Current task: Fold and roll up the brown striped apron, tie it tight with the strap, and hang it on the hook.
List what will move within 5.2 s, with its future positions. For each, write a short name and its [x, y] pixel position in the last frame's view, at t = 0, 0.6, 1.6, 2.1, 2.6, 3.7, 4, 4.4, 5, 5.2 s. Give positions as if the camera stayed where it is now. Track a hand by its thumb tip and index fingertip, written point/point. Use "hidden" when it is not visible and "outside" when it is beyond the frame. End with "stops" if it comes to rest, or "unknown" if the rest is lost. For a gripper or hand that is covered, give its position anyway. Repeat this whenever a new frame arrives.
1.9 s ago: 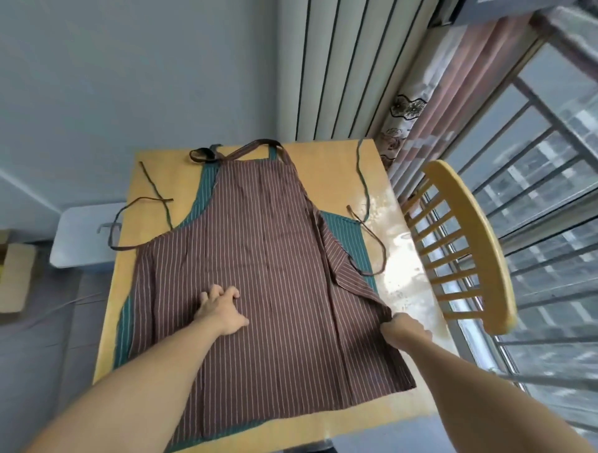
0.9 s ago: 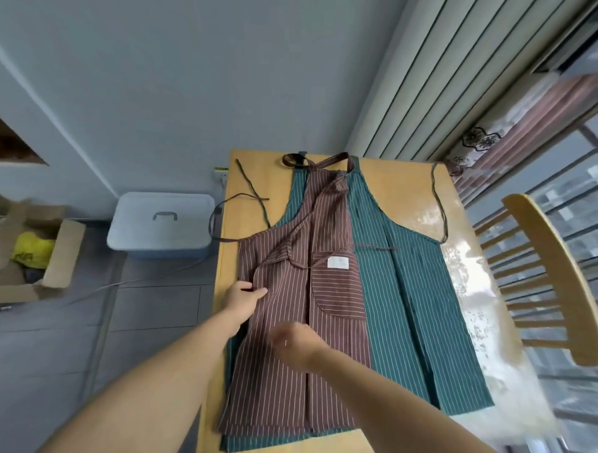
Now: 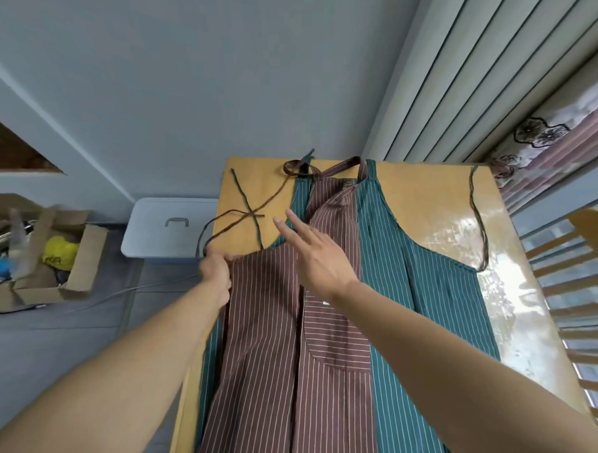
brown striped apron: [299, 322] [294, 356] [305, 372] [318, 400] [282, 379] [280, 393] [276, 405] [295, 431] outside outside
left hand: [208, 243]/[234, 256] [244, 341]/[229, 327] outside/[213, 438] outside/[206, 433] [280, 387]/[274, 382] [252, 431]/[245, 407] outside outside outside [289, 410]/[299, 389]
right hand: [306, 255]/[282, 216] [349, 368]/[374, 359] outside outside outside outside outside outside outside outside

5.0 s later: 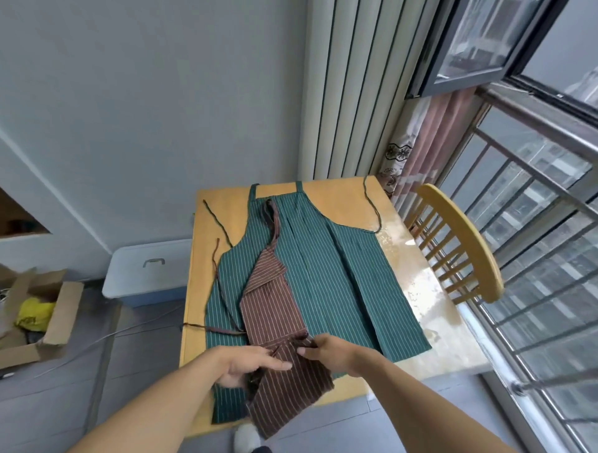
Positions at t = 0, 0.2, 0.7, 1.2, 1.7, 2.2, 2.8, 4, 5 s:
brown striped apron: [279, 336] [273, 328] [270, 312] [265, 295] [264, 290] [263, 291] [264, 296] [259, 292] [254, 297]
left hand: [291, 369]/[286, 371] [258, 310]/[264, 305] [248, 284]/[245, 252] [219, 249]/[252, 268] [245, 258]/[240, 257] [235, 254]/[230, 244] [234, 249]/[227, 252] [215, 302]/[200, 276] [236, 289]/[237, 294]
right hand: [295, 352]/[297, 362] [279, 328]/[288, 341] [283, 317]/[282, 322] [271, 250]/[266, 257] [276, 255]/[277, 255] [264, 243]/[266, 232] [267, 241]/[269, 236] [284, 306]/[297, 300] [276, 305]/[281, 308]

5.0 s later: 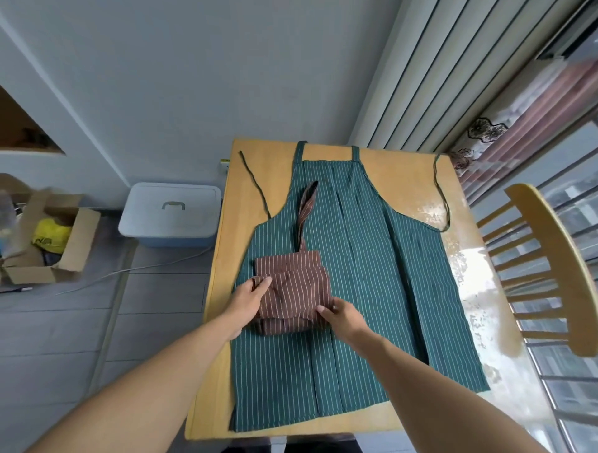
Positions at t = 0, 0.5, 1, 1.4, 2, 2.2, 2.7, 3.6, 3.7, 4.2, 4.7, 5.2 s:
brown striped apron: [292, 291] [292, 288] [293, 288] [295, 287] [298, 283] [296, 287] [287, 305] [288, 306] [288, 307] [291, 308] [291, 309] [288, 305]
left hand: [273, 280]/[272, 284] [267, 295]/[265, 275] [267, 277]/[252, 250] [270, 279]/[268, 250] [285, 308]/[298, 278] [284, 298]/[297, 290] [275, 303]/[266, 293] [287, 330]/[274, 319] [287, 335]/[274, 323] [282, 320]/[275, 315] [278, 306]/[270, 301] [272, 299]/[265, 284]
right hand: [317, 307]/[320, 308] [331, 297]/[327, 293] [319, 283]/[324, 287] [314, 281]/[327, 285] [304, 303]/[314, 279] [321, 311]/[314, 285] [313, 315]/[309, 305] [316, 299]/[320, 304] [321, 305]/[325, 315] [324, 309]/[318, 298] [303, 308]/[315, 308] [310, 299]/[323, 296]

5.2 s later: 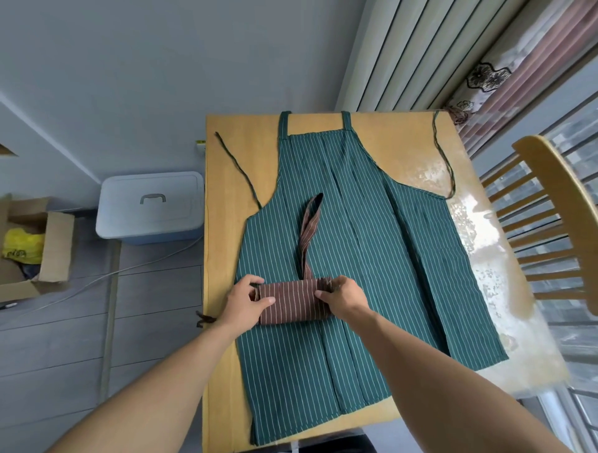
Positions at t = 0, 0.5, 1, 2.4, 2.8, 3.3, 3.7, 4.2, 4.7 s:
brown striped apron: [293, 301] [292, 297] [337, 234] [546, 281] [586, 298] [524, 242] [534, 248] [496, 232] outside
left hand: [276, 298]/[266, 282] [278, 296]/[260, 285] [340, 254]/[333, 247] [558, 257]/[510, 262] outside/[574, 266] [533, 285]/[501, 261] [573, 277]/[526, 232] [507, 245]/[472, 199] [594, 376]/outside
right hand: [317, 291]/[329, 285] [310, 294]/[319, 288] [347, 196]/[358, 195] [549, 306]/[557, 275] outside/[579, 249] [540, 251]/[497, 236] [581, 227]/[521, 259] [526, 306]/[519, 296] outside

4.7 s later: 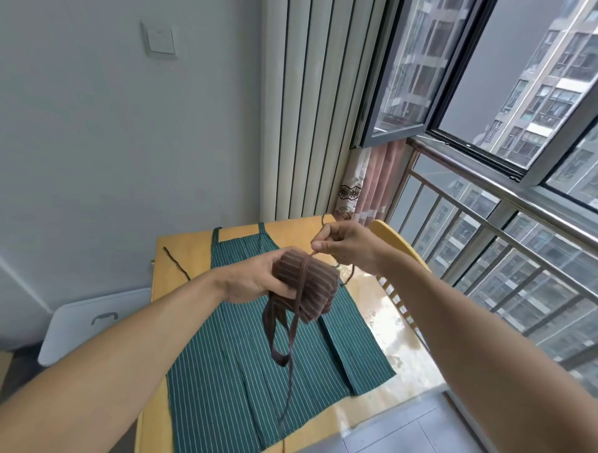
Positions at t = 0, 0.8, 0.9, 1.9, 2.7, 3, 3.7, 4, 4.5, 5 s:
brown striped apron: [306, 283] [289, 239] [289, 237] [287, 288] [287, 249] [291, 245] [281, 260] [290, 289] [271, 272] [232, 307]
left hand: [297, 294]/[312, 267] [293, 240]/[291, 233] [293, 238]/[290, 231] [295, 281]/[298, 278] [297, 245]/[299, 246] [299, 244]/[301, 239] [294, 259]/[291, 250] [292, 294]/[293, 276] [278, 274]/[273, 262] [238, 304]/[237, 306]
right hand: [310, 245]/[314, 249] [298, 274]/[287, 283] [298, 279]/[292, 293] [291, 252]/[310, 273] [289, 272]/[290, 286] [300, 276]/[299, 266] [295, 259]/[301, 259] [297, 247]/[304, 248] [278, 282]/[283, 260] [238, 319]/[242, 316]

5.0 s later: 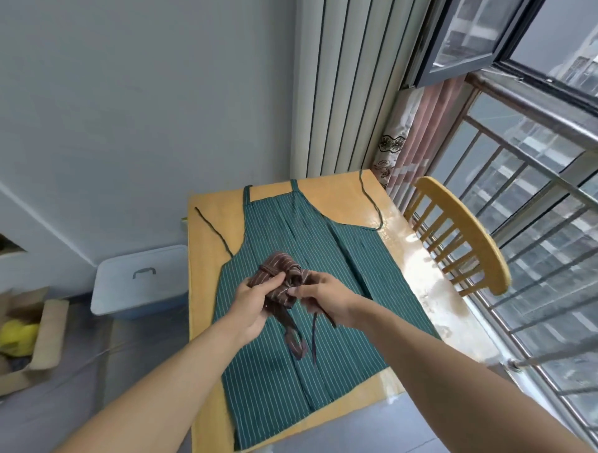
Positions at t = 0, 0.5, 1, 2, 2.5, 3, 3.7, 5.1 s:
brown striped apron: [279, 280] [278, 313] [286, 318] [292, 321] [294, 318] [294, 317] [292, 315] [287, 315]
left hand: [287, 278]/[284, 278] [287, 308]/[261, 317] [286, 309]/[290, 302] [290, 309]/[294, 306] [288, 302]/[286, 307] [290, 297]/[292, 302] [291, 300]/[295, 304] [274, 306]/[275, 316]
right hand: [288, 294]/[291, 291] [292, 317]/[296, 317] [300, 314]/[303, 298] [285, 320]/[300, 314] [303, 319]/[307, 313] [319, 315]/[328, 322] [294, 296]/[297, 296] [292, 308]/[301, 308]

